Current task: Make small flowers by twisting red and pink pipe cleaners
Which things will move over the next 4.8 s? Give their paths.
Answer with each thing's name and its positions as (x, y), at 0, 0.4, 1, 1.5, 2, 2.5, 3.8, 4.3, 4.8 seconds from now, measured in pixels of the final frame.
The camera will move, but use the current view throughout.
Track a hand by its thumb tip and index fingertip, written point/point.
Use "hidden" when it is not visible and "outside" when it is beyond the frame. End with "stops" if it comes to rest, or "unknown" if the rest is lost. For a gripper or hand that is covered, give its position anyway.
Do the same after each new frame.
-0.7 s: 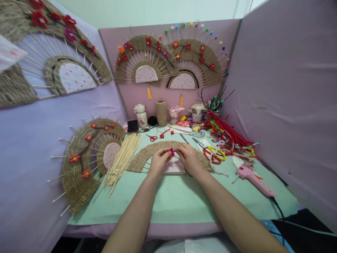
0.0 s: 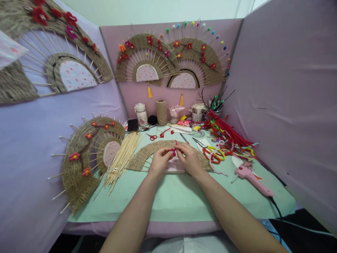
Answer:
magenta pipe cleaner flower: (174, 151) (174, 152) (172, 150) (177, 153) (175, 152) (175, 152) (174, 153) (177, 156) (179, 166)
left hand: (174, 151)/(174, 150) (174, 151)/(174, 150) (172, 151)/(171, 149) (176, 154)/(178, 153) (175, 153)/(176, 152) (176, 153)/(176, 153) (175, 154)/(174, 153) (178, 157)/(178, 156) (180, 167)/(182, 165)
right hand: (178, 150)/(173, 148) (178, 148)/(175, 146) (178, 149)/(176, 151) (178, 149)/(177, 147) (179, 151)/(175, 150) (178, 150)/(175, 149) (177, 151)/(174, 151) (181, 152)/(175, 151) (182, 160)/(178, 164)

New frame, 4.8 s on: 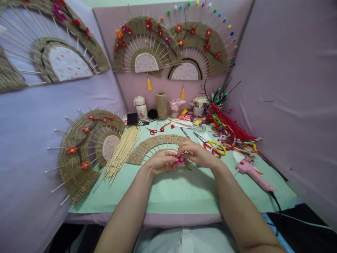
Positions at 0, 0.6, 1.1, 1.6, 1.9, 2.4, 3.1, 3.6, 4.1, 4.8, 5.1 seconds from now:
magenta pipe cleaner flower: (179, 161) (179, 160) (178, 157) (177, 150) (176, 149) (176, 150) (176, 147) (176, 147) (176, 149) (177, 148) (174, 146)
left hand: (179, 162)/(181, 160) (180, 160)/(180, 159) (181, 157)/(181, 157) (176, 154)/(178, 153) (175, 150)/(176, 149) (176, 151)/(176, 150) (175, 150)/(176, 149) (176, 148)/(176, 147) (175, 149)/(177, 148) (176, 150)/(178, 147) (174, 146)/(174, 145)
right hand: (182, 155)/(178, 158) (181, 156)/(179, 159) (180, 154)/(179, 156) (180, 151)/(180, 153) (179, 146)/(177, 149) (179, 148)/(179, 151) (179, 146)/(180, 149) (178, 144)/(177, 146) (179, 148)/(177, 149) (180, 149)/(179, 151) (179, 146)/(178, 148)

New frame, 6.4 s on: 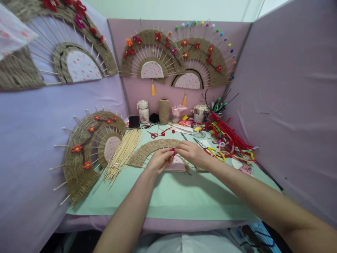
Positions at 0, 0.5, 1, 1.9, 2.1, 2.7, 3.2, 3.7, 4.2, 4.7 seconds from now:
right hand: (178, 153)/(175, 154) (174, 147)/(174, 149) (174, 149)/(172, 151) (176, 146)/(174, 149) (176, 147)/(174, 149) (174, 150)/(174, 153) (174, 148)/(173, 151) (176, 148)/(175, 151) (176, 150)/(175, 150) (175, 152)/(172, 151)

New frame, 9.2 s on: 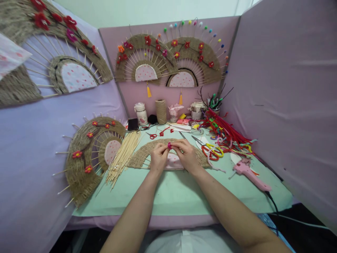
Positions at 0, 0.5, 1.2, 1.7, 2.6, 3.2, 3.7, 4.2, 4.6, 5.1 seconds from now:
magenta pipe cleaner flower: (170, 145) (170, 145) (171, 145) (173, 148) (171, 146) (171, 148) (172, 149) (172, 149) (174, 154) (171, 149)
left hand: (169, 147)/(172, 148) (169, 146)/(171, 148) (169, 147)/(172, 147) (171, 149)/(174, 149) (169, 147)/(173, 147) (171, 149)/(174, 153) (173, 149)/(173, 155) (173, 150)/(174, 154) (171, 154)/(177, 156) (170, 151)/(174, 151)
right hand: (173, 146)/(170, 145) (175, 144)/(171, 142) (174, 144)/(174, 150) (175, 145)/(175, 149) (178, 142)/(175, 146) (177, 143)/(174, 145) (175, 147)/(173, 147) (176, 145)/(174, 143) (176, 149)/(175, 152) (174, 148)/(171, 147)

